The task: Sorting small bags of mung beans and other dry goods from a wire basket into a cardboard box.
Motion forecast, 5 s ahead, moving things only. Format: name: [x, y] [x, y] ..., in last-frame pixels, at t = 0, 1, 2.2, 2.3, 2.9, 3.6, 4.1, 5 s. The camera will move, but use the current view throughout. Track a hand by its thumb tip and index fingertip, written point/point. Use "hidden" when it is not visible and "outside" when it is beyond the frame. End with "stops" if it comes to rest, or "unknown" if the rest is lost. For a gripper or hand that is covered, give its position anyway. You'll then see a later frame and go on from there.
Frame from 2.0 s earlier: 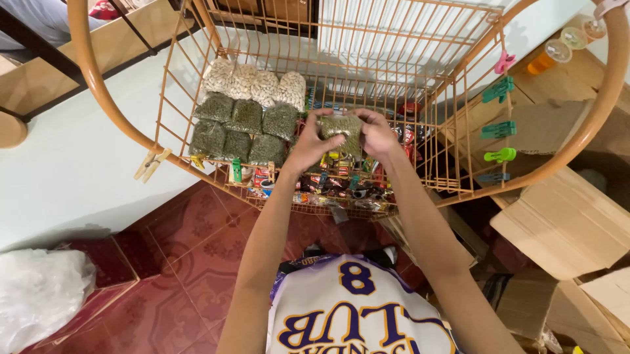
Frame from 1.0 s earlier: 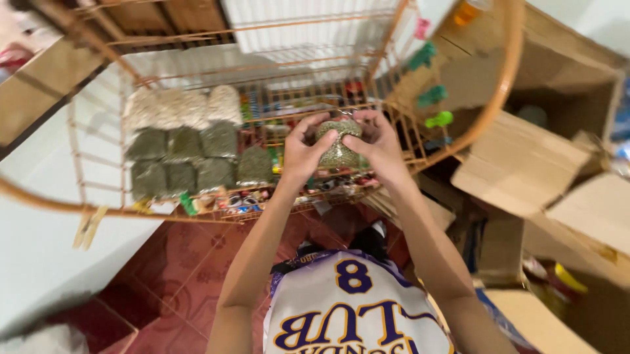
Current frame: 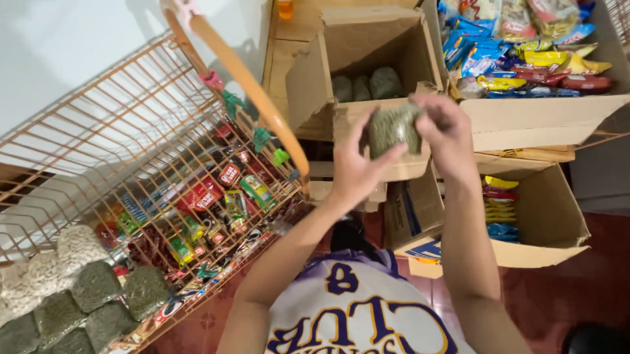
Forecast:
bag of green mung beans: [395, 131] [352, 70] [349, 98] [350, 98] [353, 98] [356, 92] hidden hidden
left hand: [405, 149]/[375, 106] [354, 61]/[333, 51] [338, 97]/[334, 95] [337, 96]/[334, 95] [336, 103]/[334, 103] [336, 103]/[336, 100] [387, 74]/[394, 46] [262, 166]/[262, 153]
right hand: [419, 118]/[418, 99] [366, 52]/[361, 48] [372, 77]/[370, 78] [372, 81]/[369, 81] [372, 77]/[373, 77] [378, 73]/[375, 75] [415, 44]/[414, 34] [283, 162]/[279, 160]

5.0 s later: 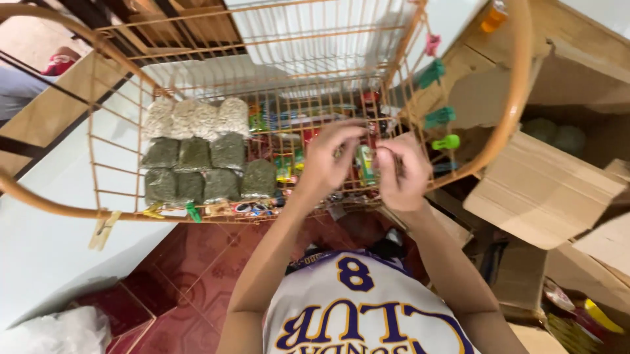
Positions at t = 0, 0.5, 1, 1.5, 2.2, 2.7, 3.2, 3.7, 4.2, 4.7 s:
bag of green mung beans: [259, 180] [259, 180] [261, 170] [283, 148] [286, 156] [291, 164] [292, 168] [303, 164] [296, 162] [294, 161]
left hand: [356, 140]/[365, 129] [245, 140]/[248, 132] [256, 138]/[256, 125] [295, 133]/[290, 127] [317, 160]/[306, 136] [326, 177]/[321, 142] [323, 163]/[313, 141] [324, 170]/[318, 146] [301, 151]/[296, 141] [310, 156]/[306, 136]
right hand: [381, 148]/[379, 143] [287, 160]/[289, 151] [274, 177]/[284, 167] [300, 149]/[314, 143] [309, 139]/[305, 127] [309, 142]/[309, 140] [308, 151]/[307, 141] [325, 131]/[328, 127] [319, 144]/[314, 139] [322, 144]/[316, 137]

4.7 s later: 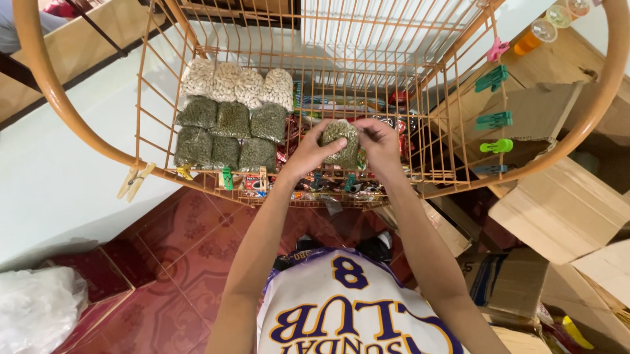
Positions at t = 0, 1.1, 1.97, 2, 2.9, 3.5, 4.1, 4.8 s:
bag of green mung beans: [341, 144] [341, 133] [345, 138] [344, 139] [543, 153] outside [533, 131] [494, 133]
left hand: [347, 143]/[341, 124] [339, 130]/[330, 118] [342, 134]/[334, 121] [342, 132]/[334, 122] [560, 129]/[537, 115] outside [546, 115]/[531, 111] [483, 123]/[482, 117]
right hand: [355, 134]/[351, 126] [342, 133]/[347, 126] [347, 138]/[352, 123] [346, 140]/[352, 123] [553, 169]/[585, 132] outside [531, 134]/[533, 122] [512, 131]/[507, 124]

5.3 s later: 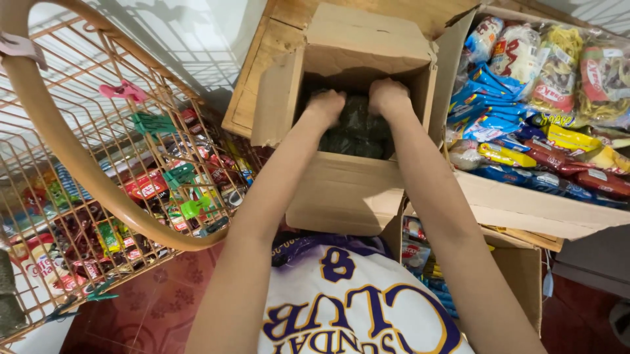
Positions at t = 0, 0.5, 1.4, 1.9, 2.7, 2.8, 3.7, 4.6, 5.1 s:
bag of green mung beans: outside outside outside outside outside [23, 277] [43, 287] [73, 299] [65, 326]
left hand: [331, 114]/[337, 103] [342, 97]/[336, 103] [306, 145]/[300, 142] [72, 290]/[49, 297] [67, 251]/[26, 257] [72, 245]/[32, 249] [98, 242]/[75, 224] [146, 252]/[120, 228] [157, 267]/[126, 234]
right hand: [376, 109]/[378, 99] [375, 117]/[378, 105] [305, 111]/[315, 89] [109, 261]/[77, 256] [98, 276]/[95, 261] [97, 273]/[97, 257] [91, 255]/[107, 219] [112, 249]/[112, 229] [97, 257]/[96, 251]

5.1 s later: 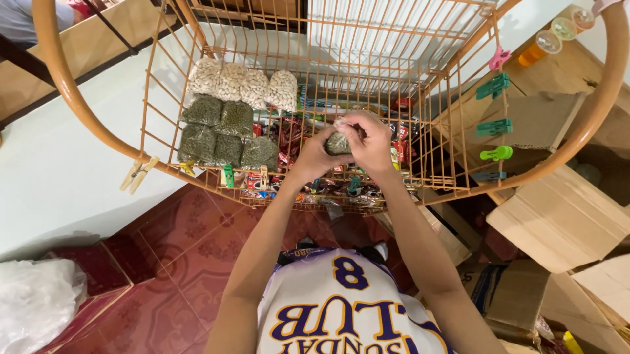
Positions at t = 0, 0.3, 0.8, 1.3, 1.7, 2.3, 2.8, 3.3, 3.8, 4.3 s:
bag of green mung beans: [339, 144] [345, 149] [347, 150] [342, 145] [337, 141] [371, 139] [560, 198] outside outside [562, 155]
left hand: [354, 160]/[347, 126] [356, 167]/[343, 132] [357, 170]/[356, 134] [349, 150]/[344, 137] [343, 138]/[333, 129] [363, 122]/[350, 115] [526, 203]/[522, 163] outside [614, 145]/[601, 131] [547, 122]/[552, 116]
right hand: [340, 125]/[343, 120] [349, 121]/[351, 119] [352, 136]/[347, 136] [355, 136]/[347, 137] [343, 145]/[344, 128] [370, 136]/[380, 119] [553, 206]/[583, 170] outside [609, 161]/[597, 159] [508, 158]/[503, 151]

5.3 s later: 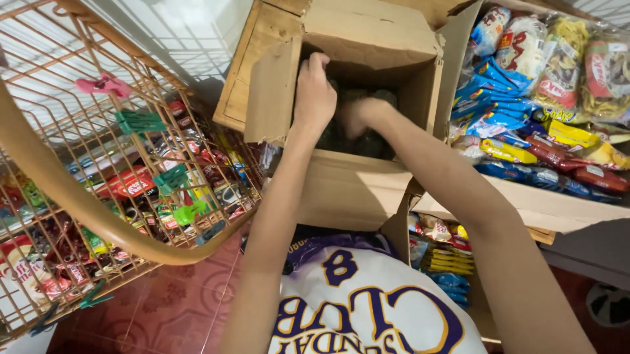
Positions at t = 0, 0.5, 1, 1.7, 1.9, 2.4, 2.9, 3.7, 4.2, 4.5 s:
bag of white beans: outside outside outside outside outside outside outside outside [30, 272] [48, 269]
left hand: [320, 79]/[325, 59] [327, 75]/[334, 57] [379, 90]/[378, 89] [242, 290]/[245, 272] [167, 273]/[173, 252] [60, 249]/[37, 238] [49, 227]/[22, 210] outside/[48, 198] [81, 227]/[78, 203] [117, 233]/[97, 206]
right hand: [348, 133]/[349, 130] [354, 136]/[347, 130] [375, 113]/[375, 104] [182, 296]/[177, 288] [115, 269]/[106, 262] [97, 243]/[97, 237] [64, 211]/[33, 191] [49, 219]/[31, 219] [72, 222]/[65, 202] [78, 225]/[86, 207]

